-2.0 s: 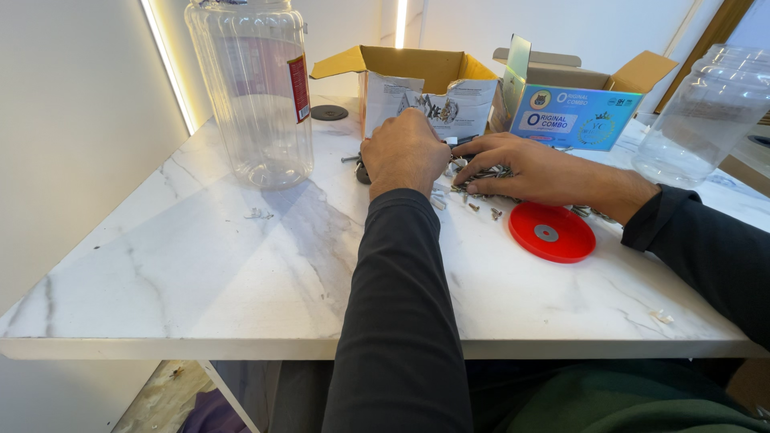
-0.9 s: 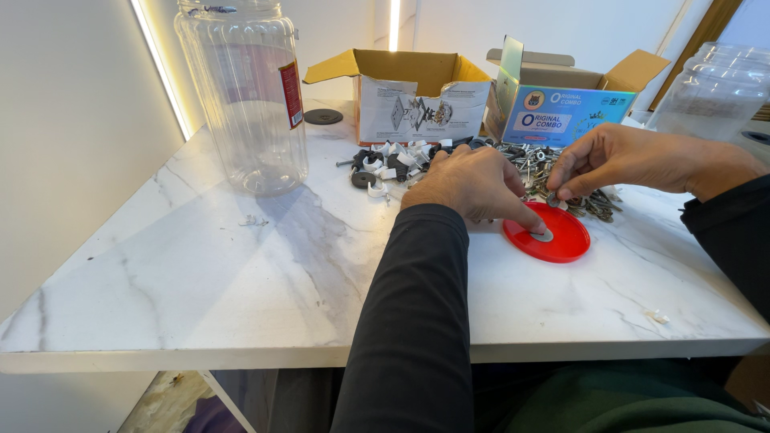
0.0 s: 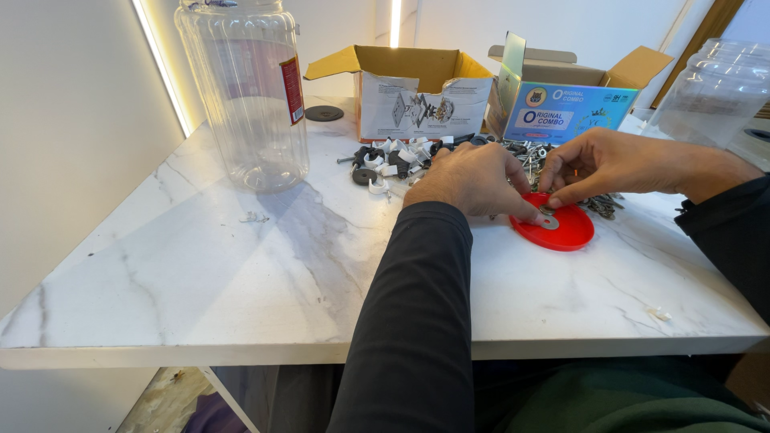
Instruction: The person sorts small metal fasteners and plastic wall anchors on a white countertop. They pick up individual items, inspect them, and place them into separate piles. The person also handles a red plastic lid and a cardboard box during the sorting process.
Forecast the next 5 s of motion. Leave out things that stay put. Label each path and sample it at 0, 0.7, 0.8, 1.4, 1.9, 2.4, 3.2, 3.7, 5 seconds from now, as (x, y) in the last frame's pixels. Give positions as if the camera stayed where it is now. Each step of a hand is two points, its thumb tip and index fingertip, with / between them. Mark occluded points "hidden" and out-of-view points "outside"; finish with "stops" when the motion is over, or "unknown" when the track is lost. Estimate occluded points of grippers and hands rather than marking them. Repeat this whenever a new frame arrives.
small dark washer: (546, 208) (534, 198) stops
left hand: (535, 228)/(523, 197) (533, 225)/(522, 196) (533, 216)/(517, 191) (436, 157)/(449, 133) (446, 170)/(452, 154) (448, 168)/(457, 158) (445, 165)/(455, 158) (447, 167)/(455, 159) (485, 189)/(486, 183)
right hand: (548, 204)/(544, 201) (537, 195)/(537, 194) (538, 197)/(538, 196) (513, 178)/(502, 167) (488, 189)/(485, 181) (485, 192)/(480, 186) (485, 189)/(475, 185) (485, 195)/(482, 189) (517, 187)/(509, 181)

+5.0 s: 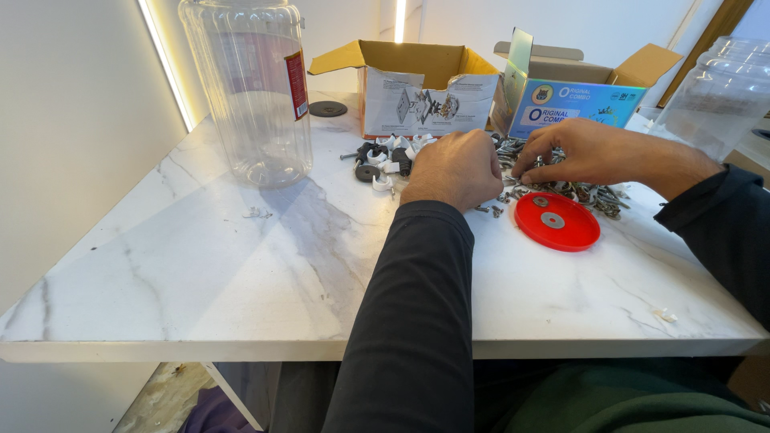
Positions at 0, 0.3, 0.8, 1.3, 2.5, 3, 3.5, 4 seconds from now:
flat white plastic strip: hidden hidden hidden hidden (506, 174) (509, 176) (525, 145) (542, 112)
left hand: (490, 187)/(491, 181) (492, 186)/(492, 180) (489, 184)/(495, 177) (502, 184)/(506, 161) (493, 185)/(500, 172) (498, 180)/(500, 169) (505, 172)/(505, 152) (494, 128)/(491, 119)
right hand: (522, 186)/(514, 179) (524, 184)/(525, 175) (549, 150)/(533, 146) (547, 162)/(536, 162) (598, 85)/(607, 59) (523, 179)/(514, 168) (516, 187)/(510, 172) (564, 98)/(562, 96)

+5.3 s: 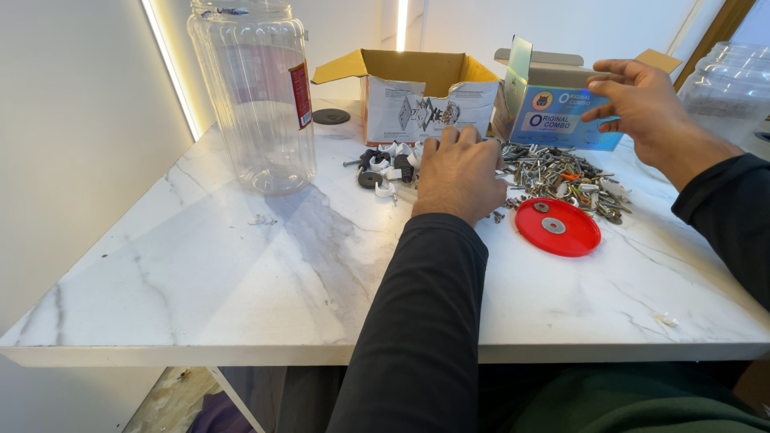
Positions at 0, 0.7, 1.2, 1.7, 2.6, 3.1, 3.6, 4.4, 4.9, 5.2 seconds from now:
white wall anchor: hidden hidden hidden hidden hidden (539, 139) (542, 133) (456, 61) hidden hidden
orange plastic anchor: (570, 177) (570, 177) hidden hidden hidden hidden hidden (540, 149) stops
left hand: (497, 187)/(494, 170) (494, 156)/(497, 147) (515, 182)/(499, 158) (507, 178)/(498, 166) (514, 156)/(509, 152) (529, 153)/(530, 143) (544, 136)/(541, 133) (452, 67)/(450, 59) (437, 101)/(424, 64) (448, 121)/(445, 85)
right hand: (593, 84)/(591, 72) (597, 188)/(579, 172) (575, 203)/(571, 190) (557, 191)/(555, 182) (554, 181)/(551, 178) (555, 152)/(553, 142) (548, 146)/(554, 138) (556, 151)/(554, 146) stops

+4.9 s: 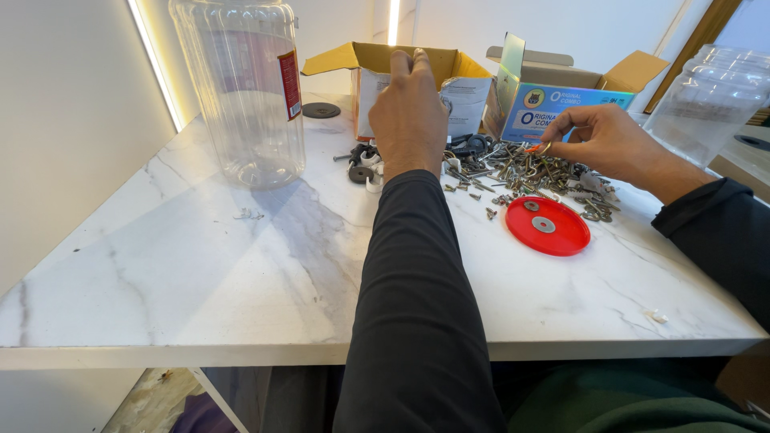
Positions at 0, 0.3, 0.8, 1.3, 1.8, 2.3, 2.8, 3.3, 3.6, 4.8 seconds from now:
brass screw hook: (546, 148) (547, 147) (566, 117) (555, 110) (566, 116) (607, 67) (597, 80) hidden hidden hidden
left hand: (430, 98)/(417, 60) (440, 119)/(438, 83) (558, 132)/(538, 120) (554, 120)/(543, 130) (550, 94)/(558, 118) (503, 139)/(487, 140) (474, 133)/(467, 133) (449, 142)/(418, 129) (467, 152)/(416, 131) (481, 161)/(430, 136)
right hand: (549, 152)/(547, 148) (547, 152)/(546, 147) (564, 116)/(560, 119) (563, 116)/(555, 117) (578, 97)/(566, 97) (585, 103)/(593, 70) (564, 126)/(599, 80) (572, 125)/(593, 91) (576, 115)/(588, 97) (566, 162)/(580, 185)

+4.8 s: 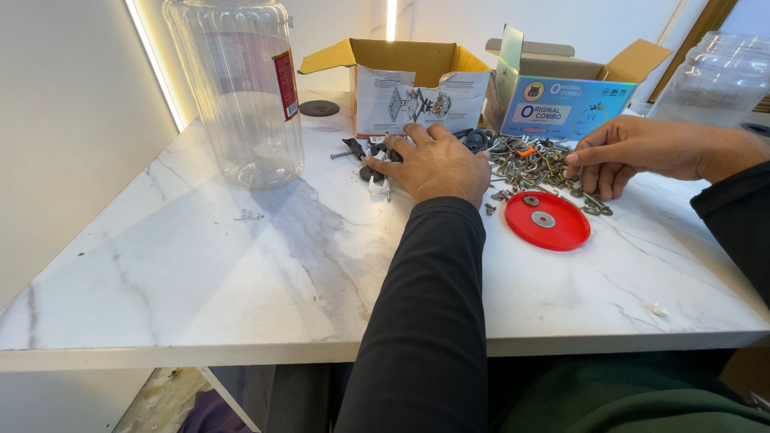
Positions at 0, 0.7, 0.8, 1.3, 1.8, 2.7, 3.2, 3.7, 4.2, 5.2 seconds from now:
left hand: (481, 157)/(430, 133) (457, 149)/(450, 141) (457, 151)/(451, 139) (459, 153)/(459, 143) (462, 155)/(461, 143) (469, 128)/(473, 113) (487, 96)/(483, 92) (525, 106)/(523, 97) (530, 114)/(535, 89) (514, 105)/(513, 79)
right hand: (568, 156)/(582, 180) (566, 143)/(569, 161) (562, 146)/(563, 162) (560, 146)/(558, 159) (558, 143)/(557, 154) (548, 147)/(545, 154) (531, 137)/(520, 117) (519, 141)/(508, 124) (534, 117)/(528, 104) (558, 101)/(552, 97)

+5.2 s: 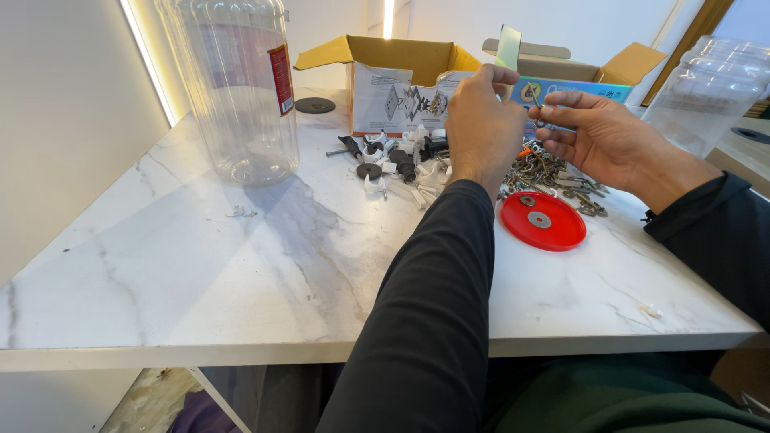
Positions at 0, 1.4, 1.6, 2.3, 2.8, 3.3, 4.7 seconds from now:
orange plastic anchor: (525, 153) hidden hidden (563, 111) (554, 116) (547, 115) (557, 114)
left hand: (510, 106)/(510, 80) (570, 95)/(547, 87) (548, 96)/(540, 97) (523, 96)/(525, 105) (546, 134)/(532, 120) (542, 120)/(536, 122) (544, 112)/(531, 114)
right hand: (553, 103)/(547, 99) (566, 97)/(552, 96) (555, 110)/(540, 103) (553, 118)/(555, 114) (567, 106)/(563, 106) (559, 114)/(555, 110) (553, 117)/(547, 106)

